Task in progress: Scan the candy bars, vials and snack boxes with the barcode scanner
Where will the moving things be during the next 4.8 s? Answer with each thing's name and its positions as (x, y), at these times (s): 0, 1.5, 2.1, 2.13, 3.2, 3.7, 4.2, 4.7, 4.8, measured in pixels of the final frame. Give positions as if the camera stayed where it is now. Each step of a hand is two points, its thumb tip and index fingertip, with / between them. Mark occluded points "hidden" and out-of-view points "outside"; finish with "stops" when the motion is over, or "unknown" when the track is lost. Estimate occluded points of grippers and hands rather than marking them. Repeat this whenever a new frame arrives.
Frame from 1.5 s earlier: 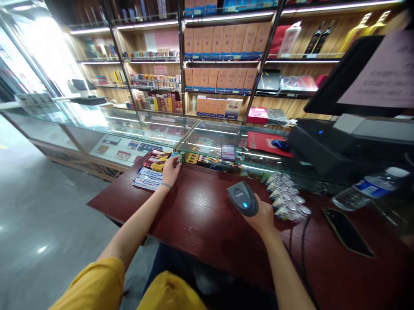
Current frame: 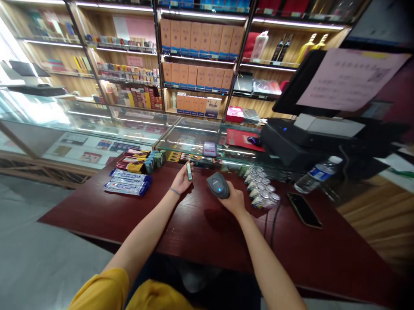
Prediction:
gray handheld barcode scanner: (218, 185) (270, 184) (285, 185) (285, 185) (257, 184) (223, 187) stops
small green candy pack: (189, 171) (237, 173) (240, 171) (240, 171) hidden hidden hidden hidden hidden
small green candy pack: hidden hidden hidden hidden hidden (162, 156) (157, 156) (170, 154) (181, 160)
left hand: (187, 164)/(191, 163) (240, 175)/(239, 170) (243, 174)/(241, 169) (243, 174)/(241, 169) (212, 171)/(210, 165) (162, 166)/(159, 161) (159, 162)/(161, 157) (172, 156)/(170, 151) (176, 156)/(179, 152)
right hand: (219, 194)/(222, 182) (261, 190)/(268, 185) (272, 189)/(274, 187) (272, 189)/(274, 187) (248, 191)/(253, 185) (217, 197)/(220, 190) (216, 196)/(219, 191) (219, 197)/(222, 187) (220, 197)/(224, 185)

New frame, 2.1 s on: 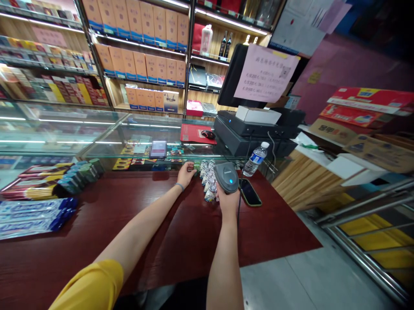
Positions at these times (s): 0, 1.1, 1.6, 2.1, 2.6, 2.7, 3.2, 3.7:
gray handheld barcode scanner: (226, 177) (203, 180) (170, 191) (169, 192) (173, 191) (172, 192) (159, 206) (163, 203)
small green candy pack: hidden hidden (89, 168) (80, 169) (94, 165) (114, 170) (133, 180) (133, 180)
left hand: (196, 170)/(194, 165) (160, 174)/(158, 168) (89, 182)/(84, 175) (85, 177)/(88, 170) (98, 167)/(95, 162) (104, 166)/(110, 160) (130, 173)/(136, 169) (130, 174)/(134, 169)
right hand: (216, 182)/(219, 180) (195, 190)/(200, 182) (163, 204)/(168, 195) (161, 204)/(166, 197) (165, 203)/(171, 191) (167, 203)/(172, 189) (166, 213)/(161, 198) (169, 211)/(164, 197)

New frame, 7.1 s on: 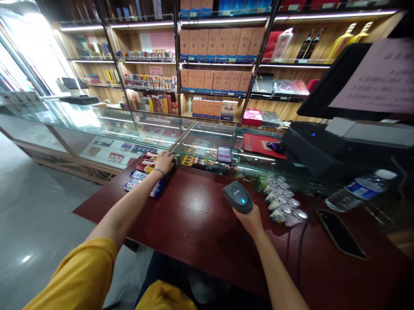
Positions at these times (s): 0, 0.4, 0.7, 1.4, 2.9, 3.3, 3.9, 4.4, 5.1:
gray handheld barcode scanner: (238, 197) (241, 197) (240, 197) (221, 211) hidden (317, 202) (303, 198) (274, 196) (241, 194)
small green candy pack: (176, 159) (182, 160) (197, 173) (194, 177) (260, 190) (264, 187) hidden hidden hidden
left hand: (173, 164)/(176, 159) (183, 163)/(180, 159) (195, 167)/(197, 163) (193, 171)/(197, 169) (263, 194)/(261, 186) (267, 192)/(266, 185) (250, 188)/(247, 178) (192, 165)/(191, 159) (177, 159)/(176, 155)
right hand: (232, 206)/(235, 194) (234, 206)/(237, 194) (235, 207)/(239, 194) (228, 220)/(226, 208) unknown

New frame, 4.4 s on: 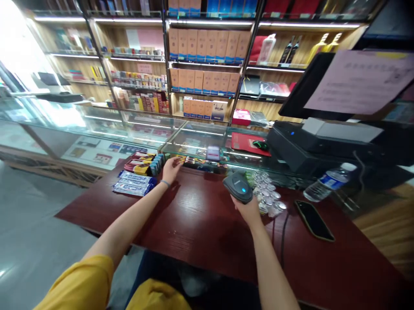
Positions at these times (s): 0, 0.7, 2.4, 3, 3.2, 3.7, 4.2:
gray handheld barcode scanner: (256, 190) (228, 189) (207, 206) (221, 196) (238, 190) (276, 189) (290, 193)
small green candy pack: (162, 159) (167, 159) hidden (192, 178) (199, 174) (234, 184) (244, 186)
left hand: (182, 164)/(180, 158) (167, 158)/(166, 154) unknown

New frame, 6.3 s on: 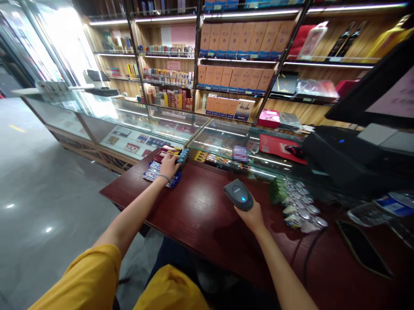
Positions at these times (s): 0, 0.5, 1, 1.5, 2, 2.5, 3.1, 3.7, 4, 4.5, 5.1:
gray handheld barcode scanner: (239, 195) (247, 198) (232, 206) (236, 204) (275, 195) (318, 203) (337, 208) (334, 207) (323, 205) (274, 192) (249, 195)
small blue-green candy pack: (179, 160) (200, 167) (207, 173) (210, 173) (230, 176) (259, 176) (270, 179) (270, 180) (264, 176) hidden hidden
left hand: (180, 164)/(180, 159) (197, 160)/(200, 158) (205, 166)/(211, 167) (208, 167)/(211, 165) (232, 175)/(230, 168) (262, 175)/(259, 169) (271, 179)/(269, 174) (270, 180)/(268, 176) (260, 177)/(257, 171) (213, 162)/(210, 158) (182, 158)/(179, 153)
right hand: (234, 204)/(237, 193) (243, 206)/(248, 194) (238, 216)/(236, 200) (241, 214)/(239, 199) (266, 203)/(273, 194) (301, 204)/(307, 201) (316, 206)/(322, 204) (313, 206)/(318, 204) (306, 204)/(308, 202) (262, 200)/(268, 195) (244, 204)/(250, 190)

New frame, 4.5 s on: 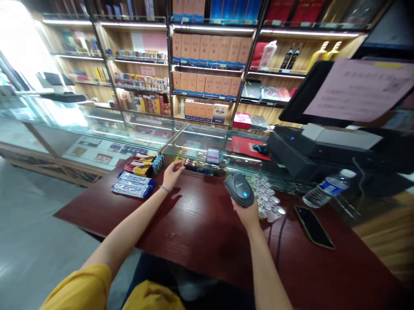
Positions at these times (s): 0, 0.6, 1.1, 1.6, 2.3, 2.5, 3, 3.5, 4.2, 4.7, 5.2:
gray handheld barcode scanner: (239, 189) (220, 195) (219, 196) (220, 196) (203, 212) (204, 210) (227, 197) (267, 194) (277, 196) (272, 194) (242, 192)
small blue-green candy pack: hidden (154, 166) (156, 164) (175, 171) (179, 179) (179, 180) (190, 180) (231, 182) (241, 178) (238, 179) hidden
left hand: (185, 167)/(183, 163) (154, 165)/(152, 160) (155, 168)/(157, 164) (171, 167)/(172, 161) (178, 174)/(181, 170) (179, 173)/(182, 170) (191, 179)/(190, 172) (232, 183)/(230, 176) (243, 181)/(241, 174) (237, 181)/(236, 173) (189, 169)/(187, 164)
right hand: (230, 199)/(235, 193) (215, 205)/(221, 191) (215, 205)/(219, 193) (216, 206)/(220, 193) (210, 219)/(207, 208) (211, 218)/(207, 204) (224, 206)/(228, 196) (254, 196)/(254, 203) (262, 196)/(264, 204) (258, 196)/(259, 203) (232, 198)/(236, 195)

